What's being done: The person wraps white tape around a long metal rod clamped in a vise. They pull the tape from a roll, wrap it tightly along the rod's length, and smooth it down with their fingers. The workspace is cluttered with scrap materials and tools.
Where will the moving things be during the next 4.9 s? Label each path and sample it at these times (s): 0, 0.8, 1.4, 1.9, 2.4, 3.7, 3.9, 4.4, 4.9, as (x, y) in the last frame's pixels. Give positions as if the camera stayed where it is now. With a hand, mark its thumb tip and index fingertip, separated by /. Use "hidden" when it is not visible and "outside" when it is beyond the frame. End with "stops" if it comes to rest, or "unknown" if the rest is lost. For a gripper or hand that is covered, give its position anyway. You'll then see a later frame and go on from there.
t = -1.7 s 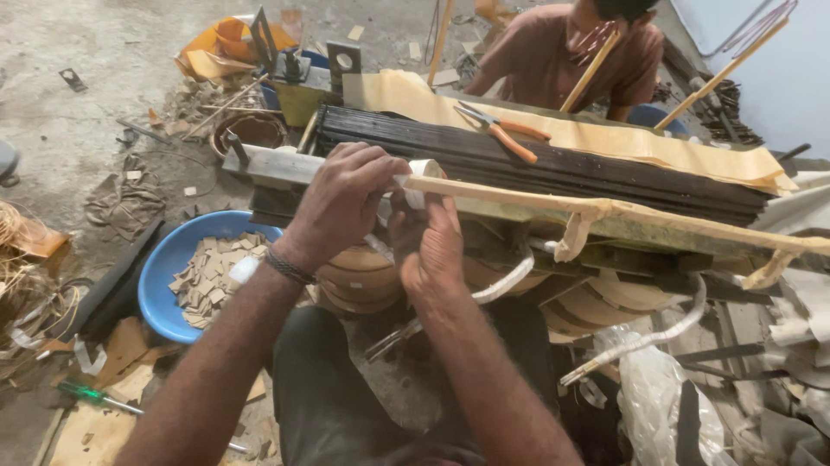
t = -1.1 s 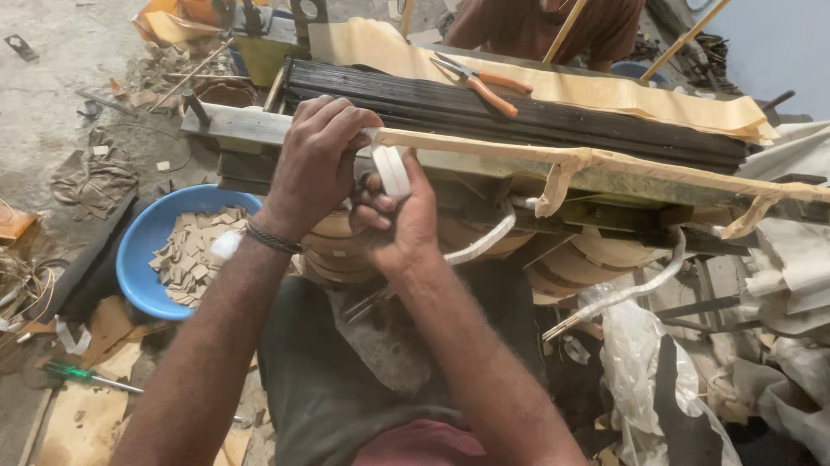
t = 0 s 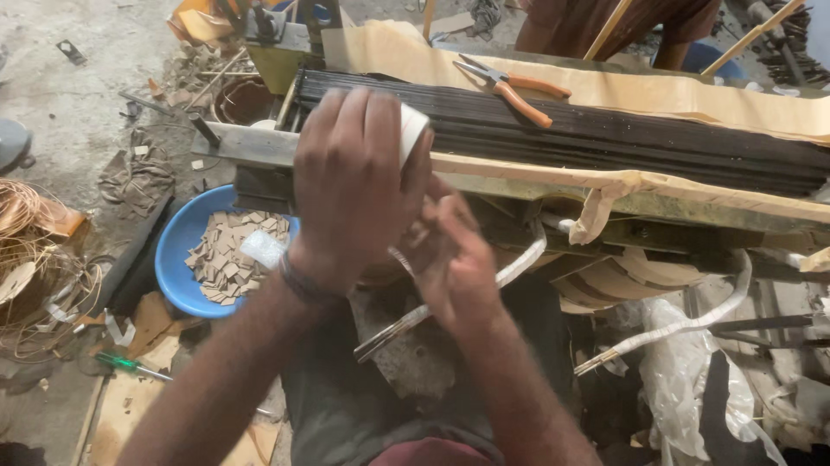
roll of white cloth tape: (410, 132) (435, 127) (422, 196) (421, 188) (445, 101) (436, 187) (432, 198) (444, 196) (474, 88)
left hand: (431, 130)/(395, 118) (445, 36)/(416, 65) (386, 161)/(397, 155) (417, 202)/(374, 169) (475, 97)/(429, 101) (415, 154)/(409, 155) (417, 149)/(410, 153) (459, 222)/(427, 187) (472, 86)/(440, 94)
right hand: (449, 200)/(418, 169) (430, 131)/(441, 97) (436, 180)/(417, 198) (441, 197)/(405, 192) (497, 178)/(478, 153) (463, 171)/(431, 189) (444, 180)/(427, 187) (464, 203)/(418, 182) (485, 134)/(473, 103)

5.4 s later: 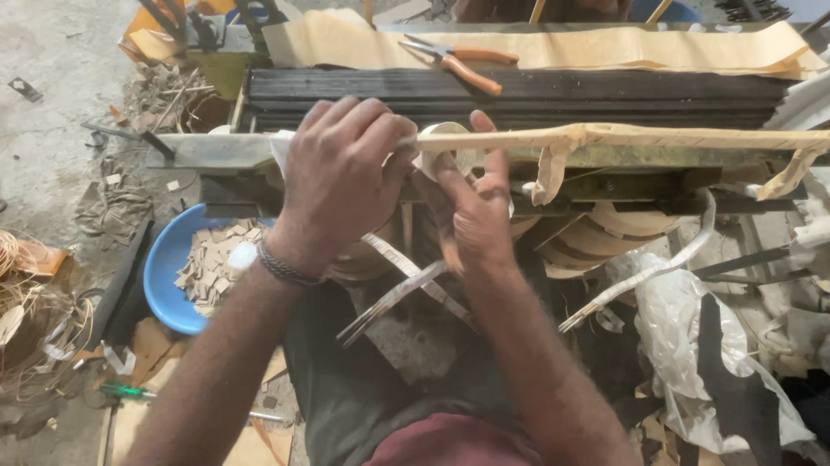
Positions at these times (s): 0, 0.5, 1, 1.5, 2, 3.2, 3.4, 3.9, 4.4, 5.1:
roll of white cloth tape: (447, 148) (427, 182) (415, 179) (431, 70) hidden (438, 205) (441, 184) (449, 118) (449, 187) (445, 231)
left hand: (414, 149)/(402, 142) (390, 154)/(397, 144) (446, 204)/(395, 184) (432, 61)/(388, 96) (466, 33)/(434, 83) (453, 233)/(389, 209) (460, 213)/(417, 212) (476, 72)/(434, 81) (431, 150)/(433, 147) (422, 158)/(440, 147)
right hand: (440, 165)/(473, 120) (435, 162)/(426, 190) (440, 179)/(400, 165) (469, 133)/(441, 105) (459, 128)/(456, 80) (457, 204)/(428, 204) (470, 206)/(416, 199) (492, 126)/(462, 95) (456, 189)/(456, 156) (465, 196)/(435, 235)

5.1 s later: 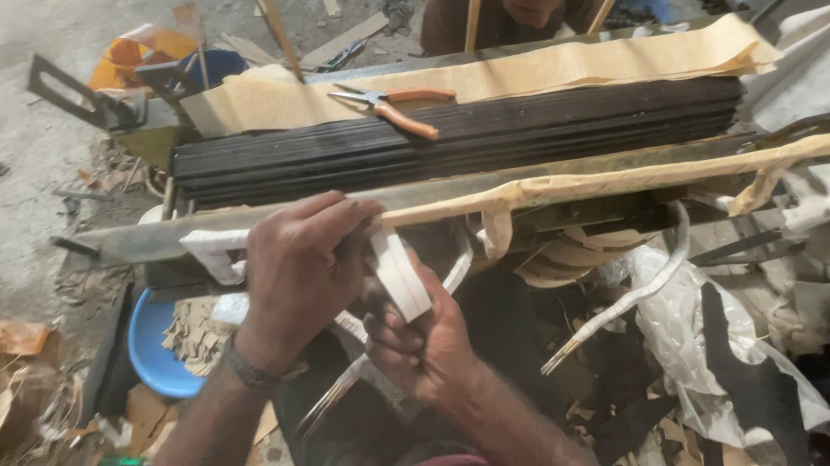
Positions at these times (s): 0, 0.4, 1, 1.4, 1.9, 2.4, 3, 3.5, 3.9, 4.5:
roll of white cloth tape: (405, 285) (392, 282) (414, 165) (427, 163) (419, 248) (427, 267) (402, 158) (433, 165) (433, 240) (445, 250)
left hand: (362, 219)/(378, 206) (428, 316)/(356, 279) (406, 132)/(368, 177) (416, 112)/(388, 150) (370, 226)/(383, 215) (384, 243)/(370, 233) (417, 144)/(382, 157) (460, 104)/(430, 133) (414, 221)/(410, 218) (406, 251)/(460, 231)
right hand: (422, 242)/(393, 292) (401, 294)/(366, 273) (450, 205)/(419, 171) (426, 194)/(421, 174) (436, 224)/(406, 235) (443, 249)/(412, 261) (459, 232)/(419, 207) (440, 191)/(428, 190) (451, 225)/(428, 216) (464, 220)/(431, 244)

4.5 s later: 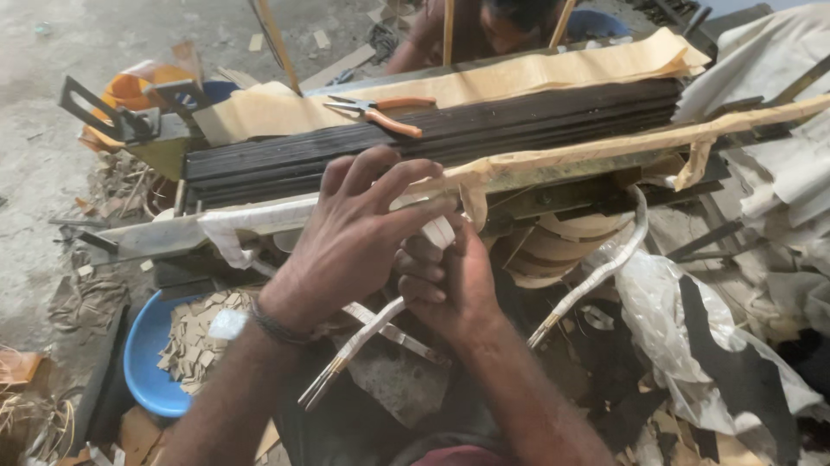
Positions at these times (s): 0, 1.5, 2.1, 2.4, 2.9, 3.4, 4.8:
roll of white cloth tape: (437, 230) hidden (461, 213) (475, 190) (458, 121) (459, 145) (510, 195)
left hand: (402, 226)/(449, 205) (458, 145)/(423, 175) (453, 168)/(442, 210) (440, 161)/(424, 179) (456, 214)/(421, 193) (472, 158)/(441, 162) (471, 215)/(455, 177)
right hand: (453, 205)/(425, 224) (434, 255)/(476, 210) (439, 220)/(480, 207) (468, 178)/(493, 157) (449, 129)/(454, 124) (479, 121)/(488, 98) (498, 149)/(504, 156)

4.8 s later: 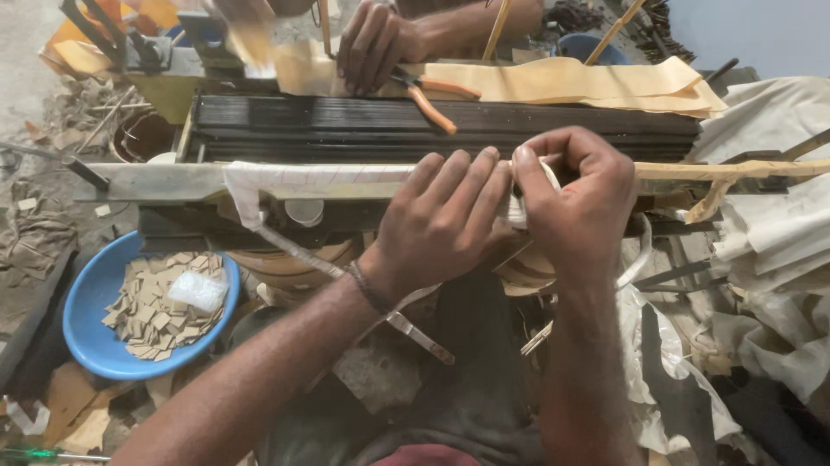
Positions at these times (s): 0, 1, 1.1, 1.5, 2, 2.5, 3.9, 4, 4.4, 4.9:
roll of white cloth tape: (533, 192) (497, 100) (490, 99) (500, 155) (519, 208) (524, 228) (452, 143) (446, 158) (454, 201) (466, 212)
left hand: (501, 206)/(494, 166) (519, 98)/(472, 98) (513, 103)/(467, 113) (499, 127)/(477, 141) (520, 162)/(503, 170) (514, 165)/(504, 169) (432, 189)/(427, 154) (447, 184)/(433, 127) (466, 195)/(467, 173) (470, 199)/(467, 193)
right hand: (527, 146)/(530, 154) (541, 180)/(519, 167) (531, 176)/(514, 160) (538, 150)/(508, 130) (538, 202)/(522, 188) (541, 205)/(512, 223) (445, 139)/(461, 106) (440, 145)/(453, 134) (519, 192)/(518, 199) (475, 243)/(489, 214)

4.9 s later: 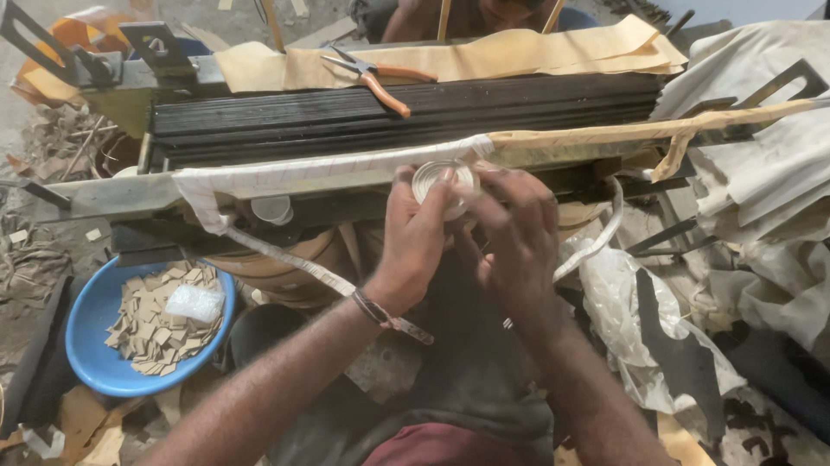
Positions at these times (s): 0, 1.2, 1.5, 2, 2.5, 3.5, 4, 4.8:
roll of white cloth tape: (444, 188) (443, 167) (438, 164) (428, 175) (518, 177) (504, 162) (448, 167) (430, 185)
left hand: (445, 174)/(444, 168) (450, 166)/(467, 112) (424, 170)/(440, 139) (446, 207)/(443, 197) (444, 189)/(442, 154) (449, 175)/(459, 153) (431, 196)/(446, 132) (445, 223)/(449, 204)
right hand: (451, 221)/(459, 189) (486, 157)/(486, 153) (478, 170)/(484, 156) (439, 197)/(449, 175) (477, 187)/(491, 166) (497, 161)/(497, 148) (474, 180)/(467, 138) (442, 199)/(466, 195)

